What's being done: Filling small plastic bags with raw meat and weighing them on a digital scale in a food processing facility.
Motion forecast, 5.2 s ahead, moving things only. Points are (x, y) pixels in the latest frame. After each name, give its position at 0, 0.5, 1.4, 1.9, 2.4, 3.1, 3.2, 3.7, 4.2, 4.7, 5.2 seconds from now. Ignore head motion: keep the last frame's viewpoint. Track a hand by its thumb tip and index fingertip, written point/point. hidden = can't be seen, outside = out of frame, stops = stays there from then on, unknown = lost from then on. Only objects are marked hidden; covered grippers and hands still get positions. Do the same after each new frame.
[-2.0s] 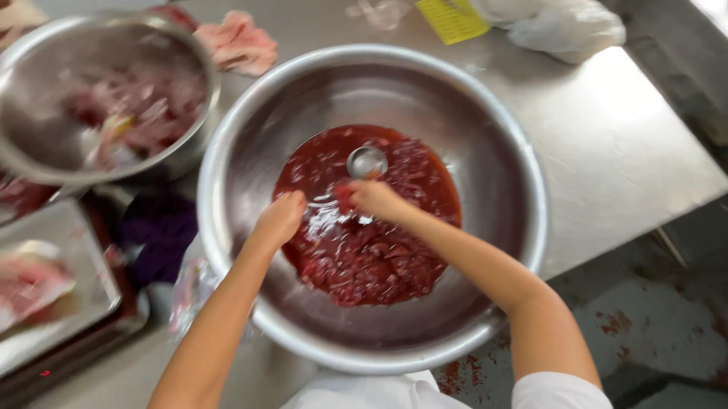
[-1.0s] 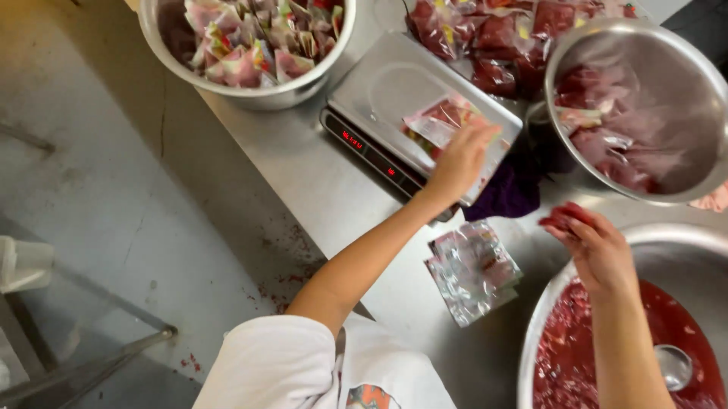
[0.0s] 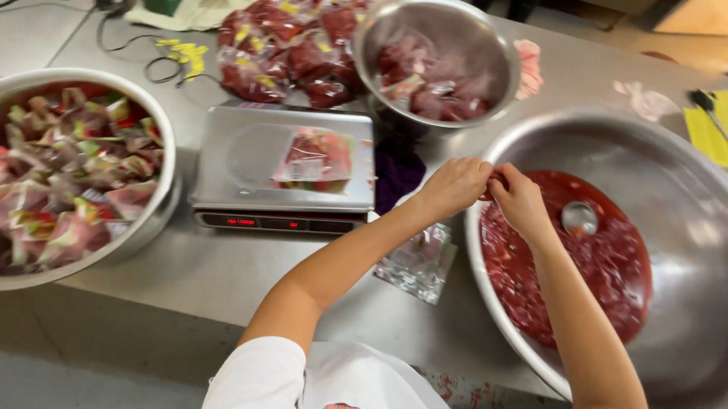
printed plastic bag: (315, 159) (315, 159) (315, 159) (315, 159) (308, 159) (293, 160) (293, 160) (287, 162) (508, 146) (534, 202) (533, 190)
small round metal scoop: (579, 218) (579, 218) (579, 218) (579, 218) (579, 218) (579, 218) (579, 218) (571, 222) (562, 219) (563, 195) (540, 188)
piece of raw red meat: (491, 184) (563, 257) (577, 281) (574, 227) hidden hidden hidden hidden hidden hidden hidden
left hand: (483, 177)/(481, 176) (541, 229)/(533, 228) (580, 273)/(565, 273) (525, 233)/(535, 200) (259, 173)/(261, 155) (337, 133)/(339, 120) (334, 128)/(335, 121) (315, 134)/(313, 129) (481, 111)/(501, 105) (530, 174)/(531, 174) (529, 163)/(525, 165)
right hand: (488, 184)/(486, 177) (582, 253)/(570, 248) (588, 279)/(584, 275) (582, 219)/(566, 220) (341, 143)/(332, 141) (528, 210)/(532, 216) (545, 246)/(563, 229) (571, 227)/(580, 221) (573, 223)/(583, 206) (583, 198)/(591, 193) (557, 196)/(560, 194)

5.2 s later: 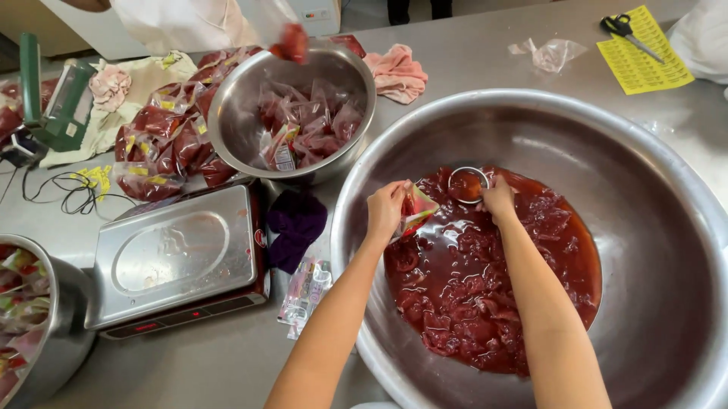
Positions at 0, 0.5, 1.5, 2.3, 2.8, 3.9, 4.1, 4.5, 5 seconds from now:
printed plastic bag: (413, 211) (409, 205) (410, 207) (419, 208) (419, 209) (420, 215) (424, 209) (273, 195) (188, 241)
small round metal scoop: (468, 185) (464, 187) (457, 208) (434, 178) (461, 203) hidden hidden (456, 207) (456, 207)
left hand: (408, 181)/(410, 183) (401, 179)/(403, 182) (402, 180)/(405, 183) (407, 190)/(414, 193) (408, 186)/(413, 189) (420, 187)/(425, 186) (404, 179)/(413, 179) (249, 163)/(258, 161) (156, 225)/(166, 225)
right hand: (482, 191)/(485, 187) (478, 185)/(480, 179) (472, 208)/(473, 203) (455, 176)/(457, 167) (477, 202)/(475, 198) (440, 233)/(440, 216) (445, 207)/(444, 204) (303, 199)/(296, 192) (199, 234)/(194, 224)

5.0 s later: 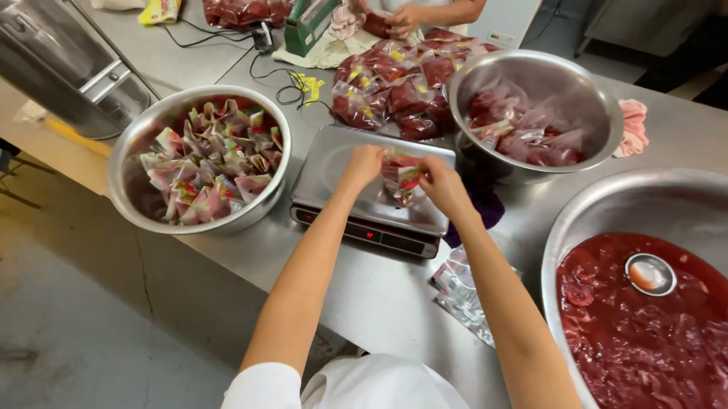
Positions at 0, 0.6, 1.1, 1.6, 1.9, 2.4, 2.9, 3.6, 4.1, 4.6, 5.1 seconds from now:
printed plastic bag: (402, 177) (407, 176) (402, 178) (464, 141) (491, 102) (484, 127) stops
printed plastic bag: hidden hidden hidden (481, 286) (481, 286) (481, 286) (481, 286) (463, 284) (480, 250) (603, 253) (703, 265)
left hand: (387, 151)/(387, 156) (385, 151)/(392, 155) (387, 152)/(392, 161) (329, 167)/(335, 156) (295, 191)/(299, 181) (273, 196)/(278, 192) (414, 216)/(424, 210) (476, 299)/(482, 302) (484, 269)/(479, 266) (616, 283)/(613, 284) (685, 258)/(704, 252)
right hand: (418, 178)/(420, 167) (418, 183)/(437, 154) (401, 185)/(411, 157) (475, 133)/(477, 127) (506, 88)/(506, 91) (492, 115)/(488, 107) (712, 358)/(704, 360) outside outside (629, 282)/(629, 275) (717, 298)/(722, 301)

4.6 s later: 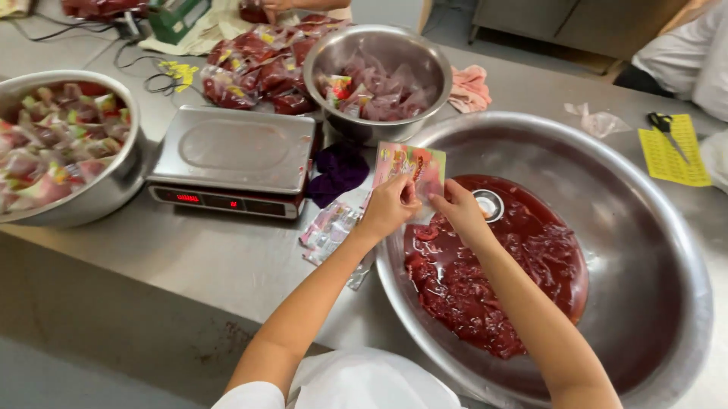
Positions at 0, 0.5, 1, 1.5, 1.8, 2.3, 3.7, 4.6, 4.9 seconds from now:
printed plastic bag: (411, 177) (490, 177) (470, 164) (454, 176) (458, 180) (455, 190) (450, 214) (458, 198) (459, 199)
piece of raw red meat: hidden hidden hidden (453, 260) (477, 242) (482, 251) (474, 197) hidden hidden
left hand: (416, 198)/(411, 198) (475, 173)/(484, 164) (466, 175)/(470, 171) (460, 181)/(467, 173) (462, 180)/(467, 178) (460, 188)/(462, 192) (463, 191)/(472, 191) (456, 179)/(461, 180) (459, 181)/(462, 183)
right hand: (434, 198)/(437, 194) (503, 202)/(507, 204) (490, 232)/(508, 219) (461, 269)/(449, 261) (489, 252)/(475, 233) (486, 260)/(477, 243) (475, 207)/(472, 193) (429, 271)/(420, 259) (437, 266)/(429, 262)

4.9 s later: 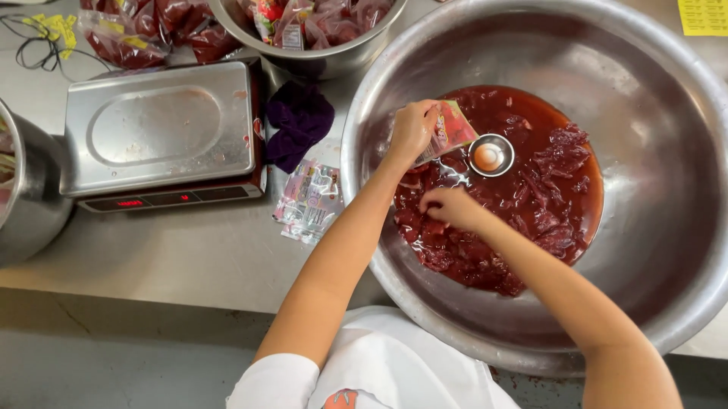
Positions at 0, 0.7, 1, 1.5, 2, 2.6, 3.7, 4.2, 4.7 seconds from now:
printed plastic bag: (445, 131) (427, 108) (251, 51) (177, 126) (180, 124) (251, 89) (226, 75) (170, 135) (176, 134)
left hand: (441, 109)/(445, 108) (415, 88)/(421, 85) (212, 16)/(209, 38) (215, 109)/(182, 78) (211, 113)/(193, 90) (222, 62)/(225, 57) (189, 64)/(204, 79) (201, 110)/(174, 79) (206, 111)/(197, 100)
right hand: (430, 214)/(421, 211) (500, 136)/(495, 122) (426, 215)/(414, 201) (429, 211)/(423, 211) (441, 189)/(442, 183) (462, 180)/(447, 181) (509, 136)/(504, 127) (504, 155)/(513, 148) (482, 163)/(493, 157)

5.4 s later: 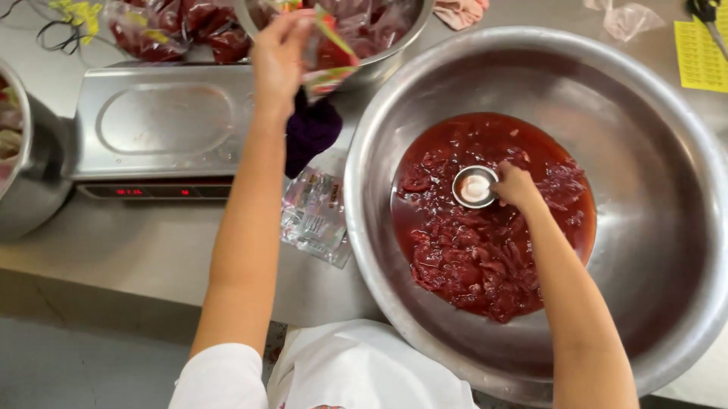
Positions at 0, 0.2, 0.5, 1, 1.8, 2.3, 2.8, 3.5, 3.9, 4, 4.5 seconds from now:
printed plastic bag: (326, 55) (435, 85) (459, 136) (446, 130) (458, 131) (453, 126) (458, 127) (466, 137) (467, 132) (453, 152) (218, 75)
small round metal scoop: (475, 186) (544, 148) (573, 138) (518, 104) (499, 87) (525, 134) (518, 85) (497, 162) (483, 213) (483, 213) hidden
left hand: (306, 24)/(315, 19) (431, 47)/(438, 45) (461, 101)/(464, 105) (438, 104)/(442, 108) (452, 106)/(453, 119) (448, 99)/(447, 116) (453, 102)/(451, 119) (473, 104)/(469, 121) (466, 100)/(466, 118) (451, 106)/(452, 125) (189, 25)/(195, 66)
right hand: (498, 187)/(498, 176) (566, 157)/(571, 149) (582, 150)/(596, 137) (532, 116)/(540, 111) (528, 99)/(531, 90) (538, 143)/(546, 141) (536, 98)/(541, 90) (478, 175)/(479, 146) (491, 151)/(492, 145) (481, 155)/(480, 152) (246, 76)/(240, 72)

